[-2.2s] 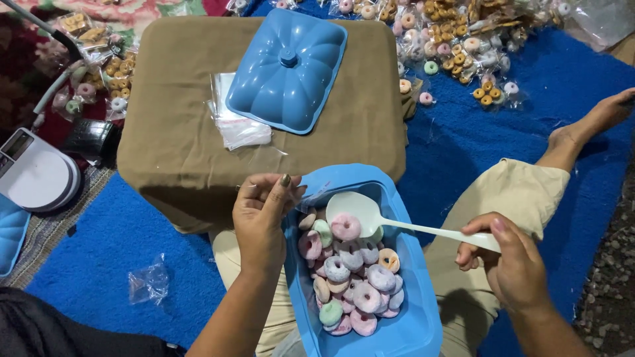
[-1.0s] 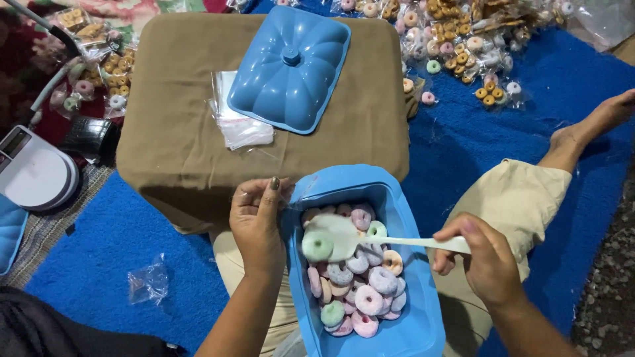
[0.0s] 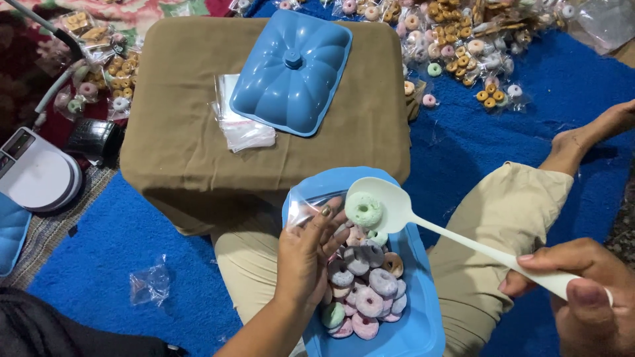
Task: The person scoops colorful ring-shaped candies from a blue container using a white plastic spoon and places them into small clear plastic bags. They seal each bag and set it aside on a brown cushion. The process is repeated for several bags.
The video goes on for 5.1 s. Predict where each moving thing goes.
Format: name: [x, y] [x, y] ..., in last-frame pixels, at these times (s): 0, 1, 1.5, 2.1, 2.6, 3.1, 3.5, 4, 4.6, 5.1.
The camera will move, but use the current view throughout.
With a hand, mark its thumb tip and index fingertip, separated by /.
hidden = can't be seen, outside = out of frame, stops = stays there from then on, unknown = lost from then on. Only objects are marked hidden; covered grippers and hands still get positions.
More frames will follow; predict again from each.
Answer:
white plastic spoon: [446, 234] [447, 227] [429, 236] [380, 276] [386, 283] stops
green ring candy: [363, 209] [346, 200] [332, 201] [292, 185] [344, 206] [381, 224] [382, 227] [382, 231] [382, 232] [377, 231]
small clear plastic bag: [319, 205] [336, 208] [326, 208] [297, 186] [358, 205] [384, 214] [388, 215] [385, 219] [386, 220] [381, 218]
left hand: [326, 209]/[321, 213] [320, 202]/[327, 191] [321, 201]/[330, 190] [284, 190]/[305, 180] [345, 216]/[343, 187] [366, 235]/[361, 199] [363, 217]/[372, 209] [365, 225]/[370, 208] [369, 226]/[370, 209] [358, 217]/[360, 200]
right hand: [573, 269]/[526, 259] [546, 354]/[521, 297] [544, 356]/[520, 305] [440, 348]/[422, 313] [375, 250]/[378, 224] [414, 224]/[417, 224] [418, 225]/[421, 206] [405, 230]/[408, 219] [405, 226]/[410, 219] [425, 219]/[432, 205]

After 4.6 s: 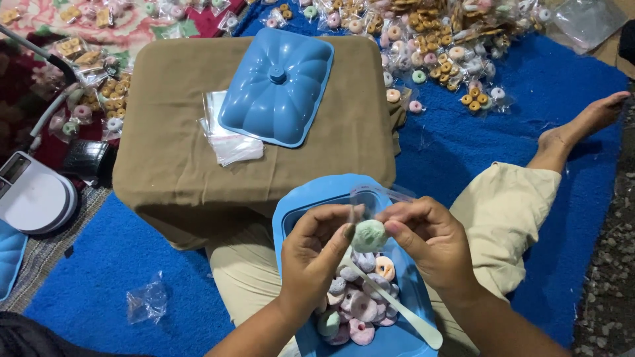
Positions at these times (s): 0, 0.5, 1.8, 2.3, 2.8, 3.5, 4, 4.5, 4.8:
green ring candy: [368, 236] [365, 239] [353, 245] [350, 247] [366, 254] [369, 255] [368, 250] [373, 254] [385, 272]
small clear plastic bag: [370, 223] [366, 226] [354, 234] [350, 236] [366, 241] [369, 243] [367, 239] [373, 244] [384, 263]
thin clear adhesive backing strip: [382, 191] [373, 185] [442, 187] hidden hidden hidden hidden hidden hidden
left hand: [352, 230]/[354, 213] [342, 222]/[344, 205] [323, 230]/[318, 195] [323, 230]/[318, 195] [337, 237]/[333, 202] [342, 237]/[344, 218] [340, 237]/[346, 218] [342, 240]/[349, 219] [340, 249]/[351, 230]
right hand: [389, 228]/[394, 221] [406, 220]/[412, 207] [456, 183]/[457, 179] [431, 221]/[434, 223] [391, 236]/[390, 211] [390, 237]/[393, 230] [393, 232]/[384, 196] [405, 232]/[380, 207] [413, 252]/[390, 236]

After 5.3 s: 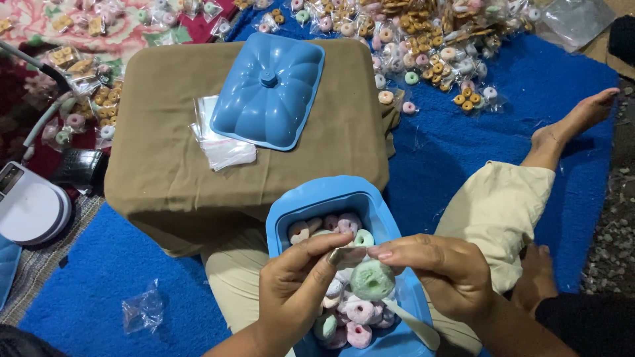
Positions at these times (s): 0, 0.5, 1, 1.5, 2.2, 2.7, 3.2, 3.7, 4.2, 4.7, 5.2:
white plastic spoon: [375, 294] [375, 294] [375, 294] [375, 294] [375, 294] [375, 294] [375, 294] [375, 294] [375, 294] [369, 254] [353, 231]
green ring candy: [372, 280] [367, 273] [374, 268] [443, 205] [397, 117] stops
small clear plastic bag: [370, 272] [367, 267] [376, 263] [437, 201] [396, 116] stops
small clear plastic bag: hidden hidden hidden [224, 148] [218, 154] [351, 250] [356, 254] [379, 235] [329, 229] [267, 215] [277, 212]
left hand: [333, 258]/[345, 235] [346, 263]/[336, 228] [349, 264]/[339, 230] [236, 163]/[223, 145] [235, 164]/[235, 156] [357, 263]/[351, 222] [357, 266]/[351, 237] [344, 270]/[329, 212] [308, 248]/[309, 231] [250, 226]/[247, 214] [262, 220]/[258, 209]
right hand: [411, 264]/[385, 258] [415, 250]/[387, 239] [399, 245]/[391, 242] [446, 188]/[441, 177] [417, 173]/[413, 154] [375, 248]/[375, 238] [394, 255]/[386, 256] [388, 261]/[390, 256] [393, 279]/[373, 266] [419, 286]/[393, 257] [401, 250]/[374, 236]

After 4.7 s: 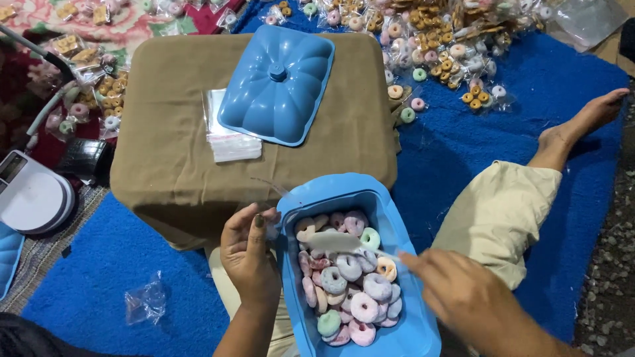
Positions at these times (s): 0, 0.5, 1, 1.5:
white plastic spoon: [377, 252] [362, 229] [371, 221] [386, 267]
small clear plastic bag: [275, 210] [286, 207] [321, 199] [315, 206]
left hand: [258, 221]/[254, 209] [270, 215]/[266, 204] [301, 208]/[302, 196] [286, 213]/[286, 199]
right hand: [426, 285]/[401, 255] [409, 249]/[382, 234] [413, 247]/[388, 226] [458, 290]/[419, 266]

